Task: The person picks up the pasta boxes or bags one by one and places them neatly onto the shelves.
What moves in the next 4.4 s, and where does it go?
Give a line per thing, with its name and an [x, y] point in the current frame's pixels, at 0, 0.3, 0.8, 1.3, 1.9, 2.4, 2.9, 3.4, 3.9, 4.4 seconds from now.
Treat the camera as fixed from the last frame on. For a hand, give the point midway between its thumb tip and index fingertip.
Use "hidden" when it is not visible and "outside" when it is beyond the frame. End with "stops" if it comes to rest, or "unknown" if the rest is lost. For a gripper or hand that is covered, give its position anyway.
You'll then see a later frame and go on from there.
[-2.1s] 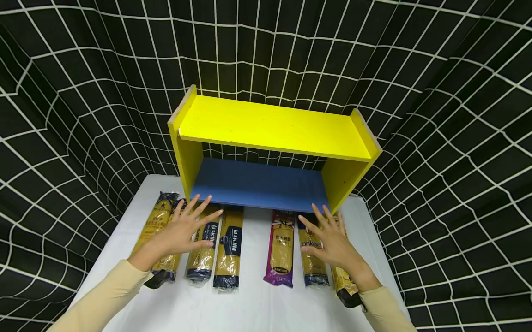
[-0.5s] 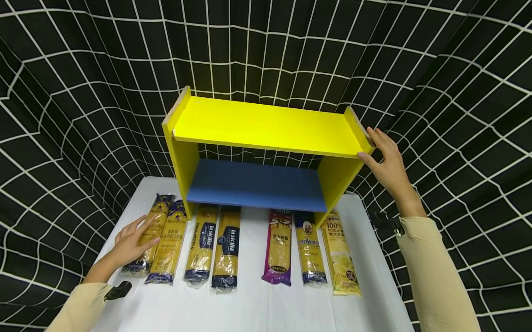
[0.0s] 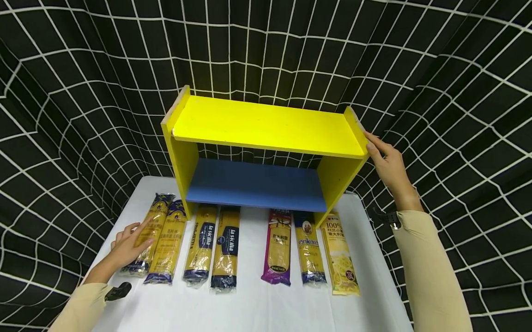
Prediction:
yellow spaghetti bag with blue ends: [150, 233] [150, 233] [150, 233] [150, 232] [149, 230] [148, 220] [148, 204] [147, 189] [143, 166] [135, 138]
left hand: [156, 228] [155, 228] [153, 233] [154, 230] [154, 229] [153, 219] [151, 200] [149, 185] [146, 161] [135, 134]

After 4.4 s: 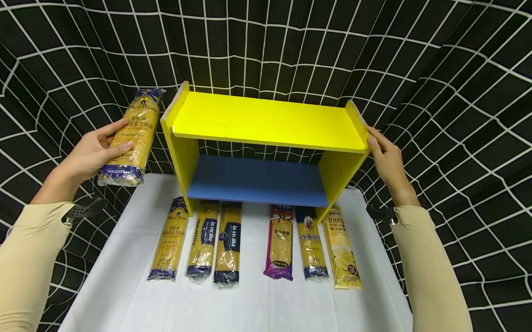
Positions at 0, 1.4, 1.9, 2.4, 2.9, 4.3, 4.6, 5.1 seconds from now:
yellow spaghetti bag with blue ends: [134, 136] [166, 106] [179, 113] [183, 126] [185, 129] [186, 125] [188, 121] [189, 117]
left hand: [134, 132] [167, 99] [182, 106] [187, 116] [188, 119] [184, 139] [185, 135] [186, 130]

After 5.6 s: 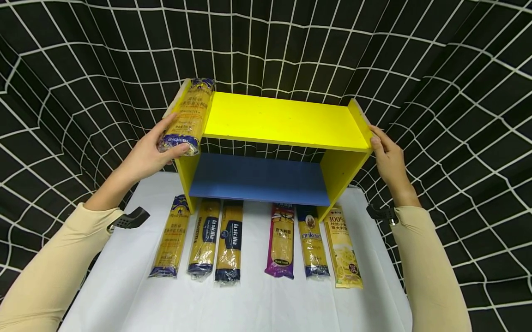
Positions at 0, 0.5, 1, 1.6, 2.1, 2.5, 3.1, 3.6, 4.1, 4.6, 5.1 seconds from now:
yellow spaghetti bag with blue ends: [173, 237] [173, 237] [173, 237] [173, 237] [172, 236] [173, 236] [174, 235] [173, 234] [171, 232] [167, 226] [157, 200]
left hand: [186, 130] [163, 149] [177, 206] [179, 222] [179, 228] [181, 232] [183, 230] [184, 229] [182, 226] [176, 219] [165, 192]

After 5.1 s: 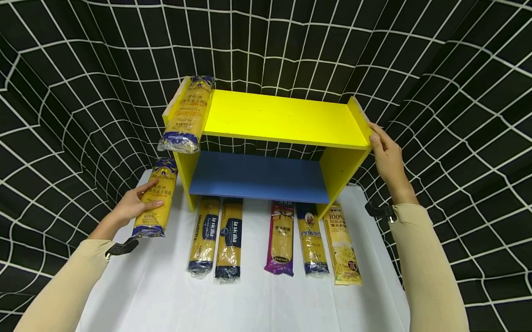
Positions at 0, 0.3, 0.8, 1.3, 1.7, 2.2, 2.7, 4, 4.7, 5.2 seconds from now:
yellow spaghetti bag with blue ends: [157, 197] [151, 184] [139, 154] [136, 131] [136, 108] [163, 98] [205, 98] [245, 116] stops
left hand: [165, 190] [157, 174] [146, 144] [144, 120] [145, 93] [173, 81] [217, 83] [258, 103] [259, 108] [257, 109]

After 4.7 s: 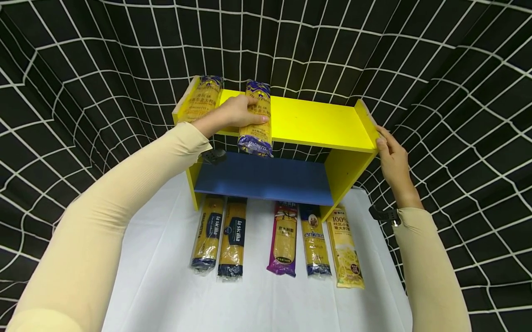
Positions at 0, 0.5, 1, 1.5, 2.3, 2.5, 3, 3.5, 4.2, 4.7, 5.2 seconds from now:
left hand: [267, 108] [266, 110] [264, 110] [261, 104] [250, 122] [246, 149] [226, 189] [220, 211] [212, 226] [210, 231] [213, 231]

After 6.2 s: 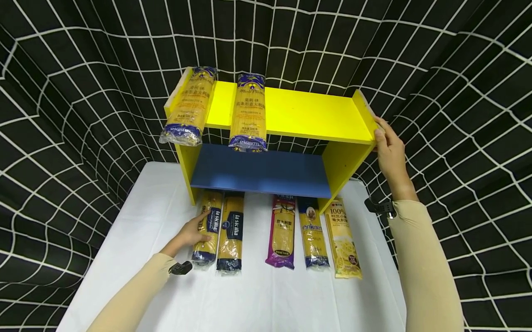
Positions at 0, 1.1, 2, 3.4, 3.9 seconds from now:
La Sicilia pasta bag with navy label: [209, 228] [219, 230] [260, 240] [296, 216] [307, 193]
left hand: [215, 224] [226, 221] [265, 237] [297, 203] [310, 174]

